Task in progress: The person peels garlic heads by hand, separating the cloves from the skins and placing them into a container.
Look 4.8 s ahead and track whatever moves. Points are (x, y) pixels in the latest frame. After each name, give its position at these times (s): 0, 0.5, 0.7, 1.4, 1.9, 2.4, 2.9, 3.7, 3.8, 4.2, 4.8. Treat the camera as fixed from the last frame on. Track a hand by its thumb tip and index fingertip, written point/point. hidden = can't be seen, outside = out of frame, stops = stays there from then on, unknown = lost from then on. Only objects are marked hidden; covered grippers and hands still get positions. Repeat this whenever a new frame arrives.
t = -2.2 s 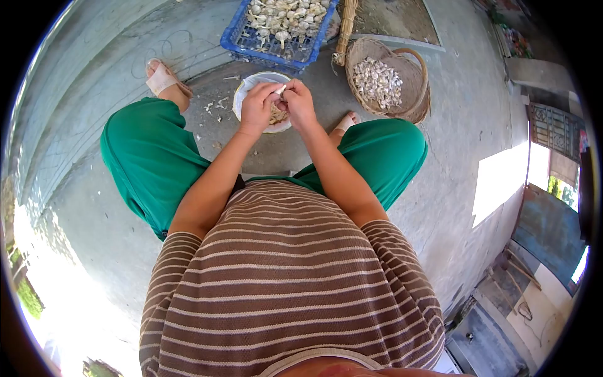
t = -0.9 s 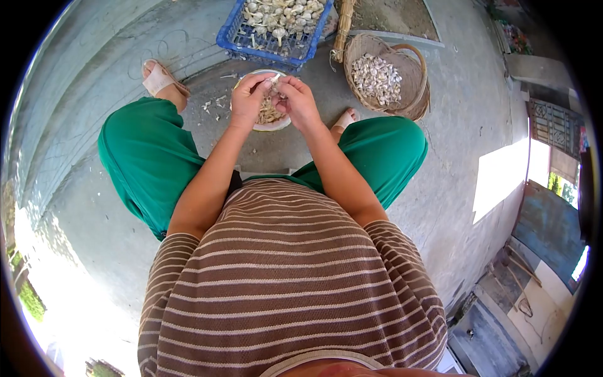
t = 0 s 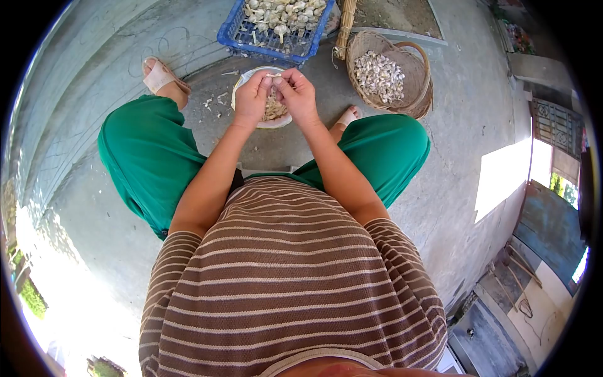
partly split garlic head: (275, 79) (276, 79) (280, 79) (269, 91) (272, 89) (272, 89) (277, 86) (276, 84) (277, 83) (285, 85) (284, 90)
left hand: (270, 78)/(272, 75) (263, 77)/(270, 79) (265, 83)/(263, 78) (264, 82)/(267, 84) (261, 82)/(264, 82) (270, 86)/(272, 80) (270, 85)/(271, 84) (271, 83)/(272, 89) (271, 83)/(270, 89) (265, 80)/(263, 83) (283, 95)/(281, 90)
right hand: (276, 79)/(276, 81) (284, 78)/(282, 77) (286, 77)/(285, 76) (270, 90)/(272, 88) (274, 88)/(275, 86) (279, 83)/(275, 85) (282, 78)/(279, 80) (280, 79)/(276, 80) (278, 80)/(276, 82) (293, 72)/(286, 75) (292, 74)/(285, 76)

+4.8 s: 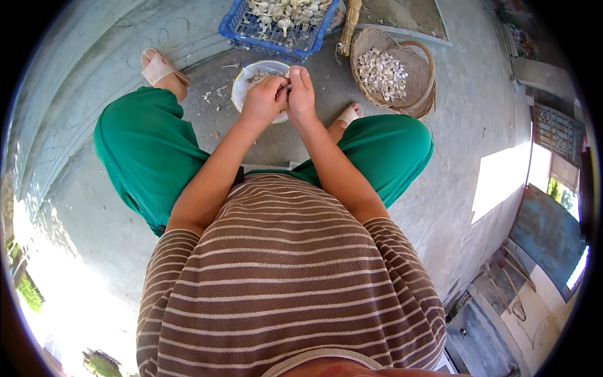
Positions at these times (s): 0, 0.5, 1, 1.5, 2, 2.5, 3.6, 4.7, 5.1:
partly split garlic head: (287, 85) (283, 83) (288, 84) (332, 81) hidden hidden hidden hidden hidden
whole garlic head with stem: (284, 24) (284, 24) (284, 24) (284, 24) (284, 24) (286, 26) (280, 93) (269, 81) (271, 85)
left hand: (286, 90)/(284, 85) (278, 90)/(277, 86) (270, 80)/(271, 80) (265, 82)/(266, 78) (274, 77)/(276, 77) (270, 82)/(272, 71) (276, 86)/(285, 82) (261, 75)/(268, 76) (266, 79)/(272, 81)
right hand: (295, 70)/(288, 71) (289, 69)/(286, 74) (299, 67)/(288, 73) (349, 75)/(336, 69) (317, 30)/(313, 26) (285, 32)/(285, 27) (286, 86)/(289, 88) (279, 77)/(277, 79) (280, 81)/(279, 82)

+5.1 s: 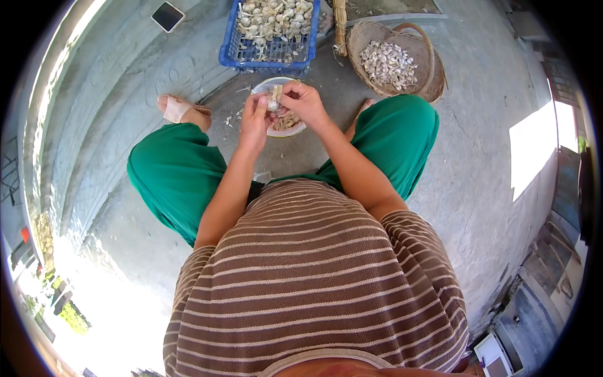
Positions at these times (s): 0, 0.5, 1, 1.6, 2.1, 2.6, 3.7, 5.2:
left hand: (266, 98)/(272, 99) (269, 103)/(270, 95) (265, 101)/(267, 93) (277, 109)/(274, 99) (268, 103)/(269, 97) (270, 103)/(266, 91) (267, 100)/(267, 93) (267, 97)/(269, 90)

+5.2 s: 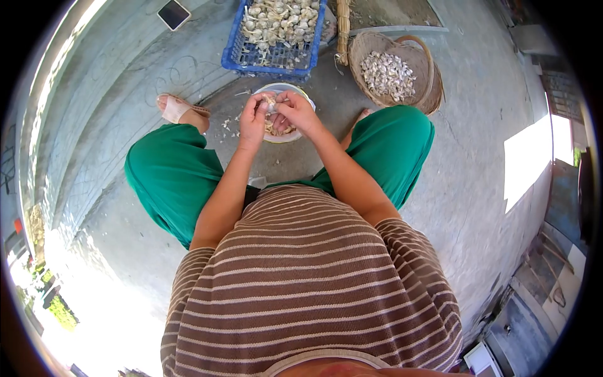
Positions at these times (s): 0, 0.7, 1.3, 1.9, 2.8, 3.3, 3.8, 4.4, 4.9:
whole garlic head with stem: (270, 105) (274, 59) (265, 28) (251, 38) (236, 12) (251, 10) (260, 8) (264, 8) (264, 11)
left hand: (268, 103)/(270, 97) (270, 60)/(271, 60) (260, 25)/(267, 27) (241, 31)/(252, 33) (215, 8)/(229, 6) (247, 6)/(252, 3) (253, 0)/outside (263, 14)/outside (262, 15)/(266, 1)
right hand: (277, 105)/(276, 105) (268, 69)/(269, 61) (256, 34)/(261, 30) (250, 43)/(253, 41) (247, 3)/(242, 2) (253, 12)/(261, 9) outside (271, 3)/(272, 11) (274, 5)/(272, 11)

